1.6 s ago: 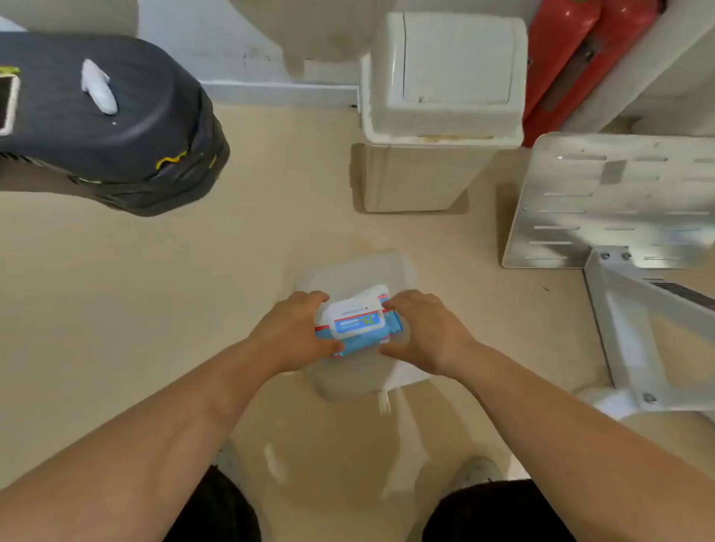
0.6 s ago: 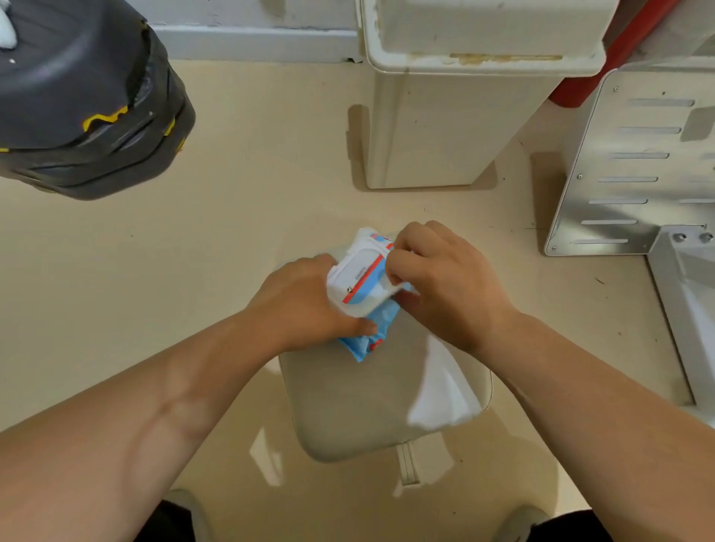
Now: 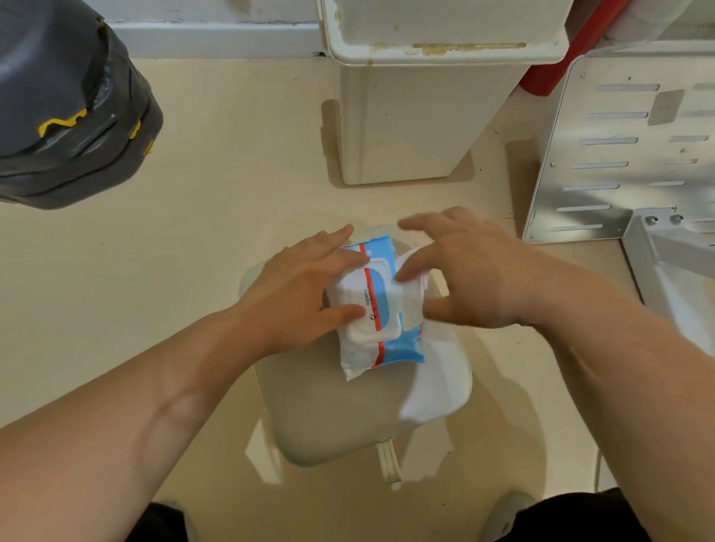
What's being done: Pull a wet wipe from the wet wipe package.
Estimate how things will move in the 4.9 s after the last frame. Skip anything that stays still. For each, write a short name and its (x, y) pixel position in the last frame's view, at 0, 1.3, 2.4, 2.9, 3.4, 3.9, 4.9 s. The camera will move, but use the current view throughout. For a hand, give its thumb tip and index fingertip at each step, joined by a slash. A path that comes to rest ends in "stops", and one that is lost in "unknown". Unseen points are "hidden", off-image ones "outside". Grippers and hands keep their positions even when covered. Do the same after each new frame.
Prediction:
blue and white wet wipe package: (378, 306) (398, 311) (393, 307) (395, 311) (397, 310) (391, 303) (384, 301)
left hand: (363, 311)/(364, 254) (403, 304)/(382, 310) (399, 295)/(390, 309) (398, 307)/(393, 313) (400, 308)/(386, 313) (391, 293)/(384, 303) (346, 269)/(344, 273)
right hand: (414, 307)/(390, 274) (431, 285)/(409, 254) (408, 341)/(412, 263) (392, 350)/(403, 271) (393, 348)/(404, 273) (386, 340)/(411, 290) (403, 329)/(403, 280)

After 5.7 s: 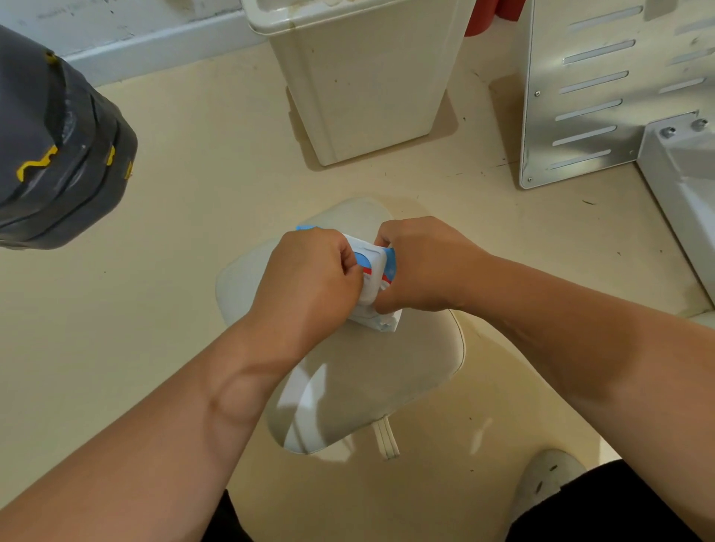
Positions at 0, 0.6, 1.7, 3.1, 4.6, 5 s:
blue and white wet wipe package: (362, 279) (358, 272) (360, 274) (345, 277) (354, 280) (354, 281)
left hand: (349, 261)/(348, 272) (339, 250)/(331, 260) (294, 272)/(294, 282) (293, 261)/(311, 251) (298, 267)/(309, 264) (299, 273)/(307, 266)
right hand: (366, 300)/(381, 258) (361, 284)/(374, 253) (393, 261)/(363, 200) (364, 259)/(360, 275) (349, 258)/(365, 262) (358, 255)/(368, 263)

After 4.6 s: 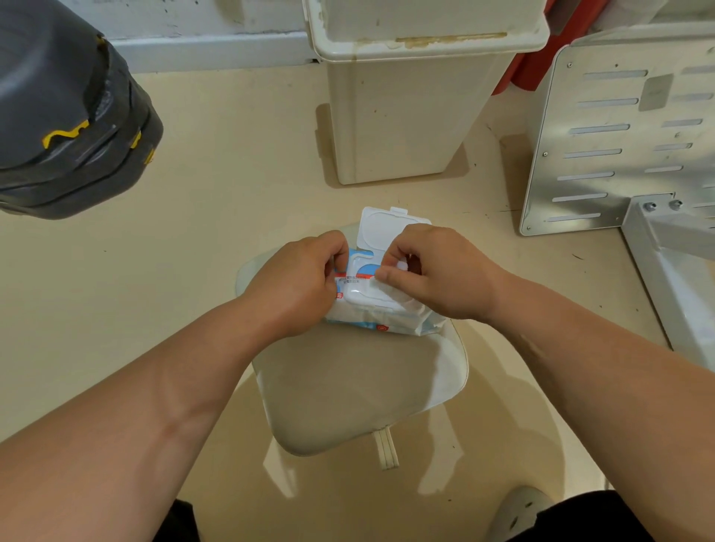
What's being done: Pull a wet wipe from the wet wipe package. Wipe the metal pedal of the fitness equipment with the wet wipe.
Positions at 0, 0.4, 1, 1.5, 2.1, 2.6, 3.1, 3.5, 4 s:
white wet wipe: hidden hidden (384, 246) (320, 257) (383, 249) (433, 193) outside hidden hidden
left hand: (325, 271)/(338, 269) (325, 276)/(336, 271) (369, 237)/(374, 226) (319, 225)/(324, 223) (373, 208)/(379, 215) (440, 151)/(452, 141) outside unknown
right hand: (378, 270)/(390, 275) (385, 268)/(394, 277) (394, 231)/(398, 250) (372, 286)/(382, 278) (392, 205)/(367, 187) (434, 179)/(429, 180) outside unknown

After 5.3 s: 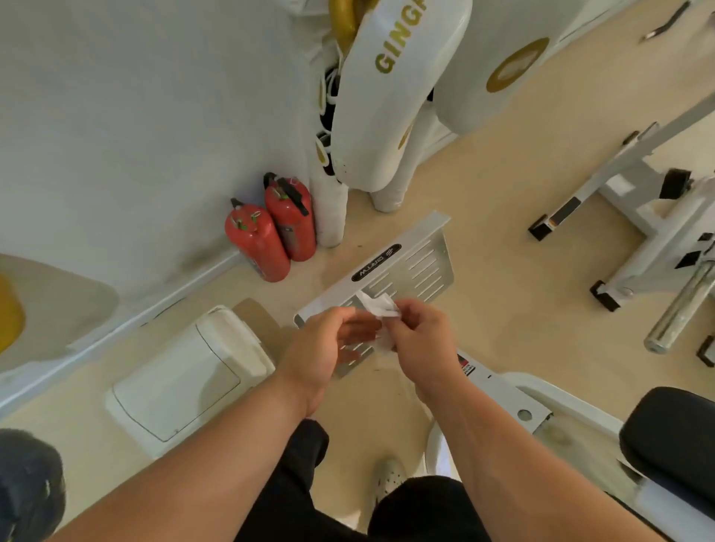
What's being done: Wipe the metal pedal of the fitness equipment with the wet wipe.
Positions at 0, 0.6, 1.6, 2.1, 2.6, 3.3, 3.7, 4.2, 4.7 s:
white wet wipe: (380, 313) (351, 273) hidden hidden hidden (329, 299) (307, 323) (300, 319) (300, 314)
left hand: (352, 312)/(382, 318) (318, 332)/(312, 330) (311, 335)/(309, 321) (307, 331)/(307, 327) (299, 344)/(308, 320) (298, 345)/(302, 323) (299, 342)/(299, 317) (304, 341)/(306, 322) (308, 340)/(307, 329)
right hand: (384, 314)/(379, 315) (365, 275)/(353, 269) (325, 334)/(327, 304) (324, 341)/(326, 308) (314, 351)/(308, 310) (334, 336)/(326, 298) (316, 358)/(305, 317) (311, 358)/(299, 315) (308, 349)/(298, 311)

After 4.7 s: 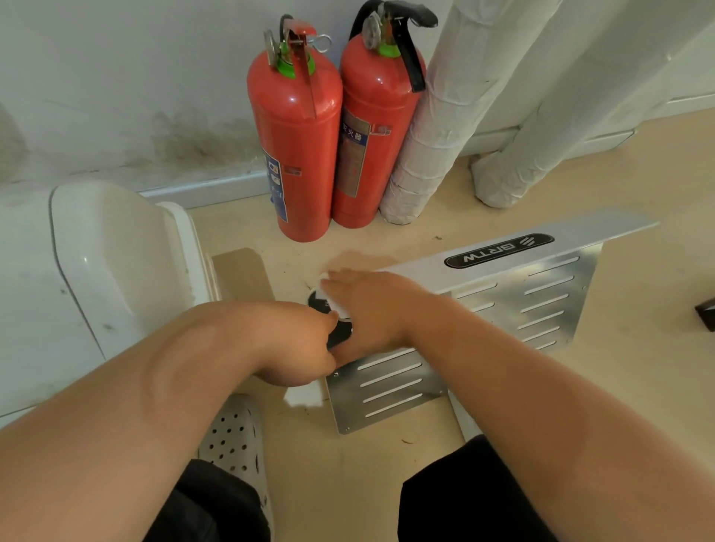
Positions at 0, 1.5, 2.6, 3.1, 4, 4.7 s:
white wet wipe: (330, 288) (521, 240) (500, 245) (506, 247) (605, 221) (535, 231)
left hand: (329, 351)/(332, 325) (445, 325)/(430, 292) (494, 296)/(460, 233) (499, 295)/(461, 236) (530, 295)/(498, 232) (522, 288)/(504, 227)
right hand: (318, 372)/(326, 284) (507, 246)/(513, 246) (493, 288)/(485, 245) (499, 302)/(496, 249) (580, 244)/(576, 231) (538, 278)/(518, 237)

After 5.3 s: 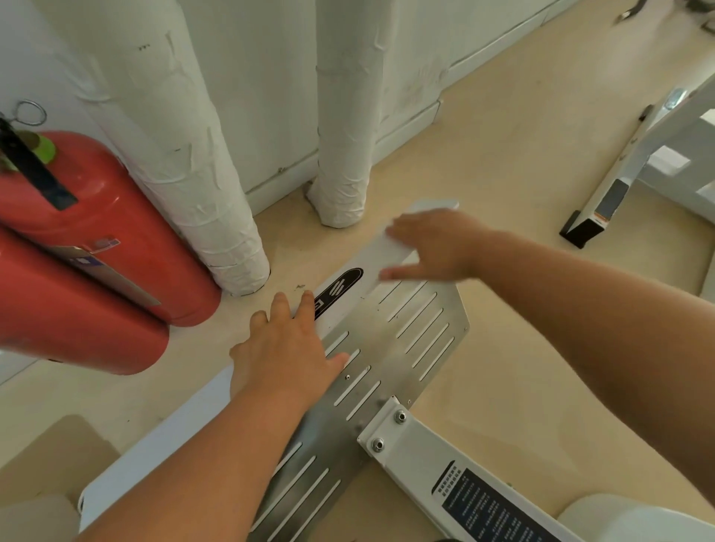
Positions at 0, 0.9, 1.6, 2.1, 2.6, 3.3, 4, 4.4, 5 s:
white wet wipe: (404, 224) (336, 273) (412, 216) (393, 337) (423, 496) (413, 472) (449, 447) (411, 456) (412, 448)
left hand: (350, 344)/(306, 281) (345, 343)/(308, 287) (345, 345)/(302, 282) (346, 354)/(294, 279) (374, 476)/(387, 438) (346, 491)/(368, 445) (340, 501)/(371, 446) (337, 494)/(362, 447) (339, 493)/(363, 448)
right hand: (379, 277)/(388, 233) (306, 343)/(323, 304) (365, 239)/(407, 254) (401, 357)/(387, 331) outside/(417, 474) outside/(407, 461) (407, 504)/(457, 425) (380, 537)/(408, 440) (370, 532)/(405, 439)

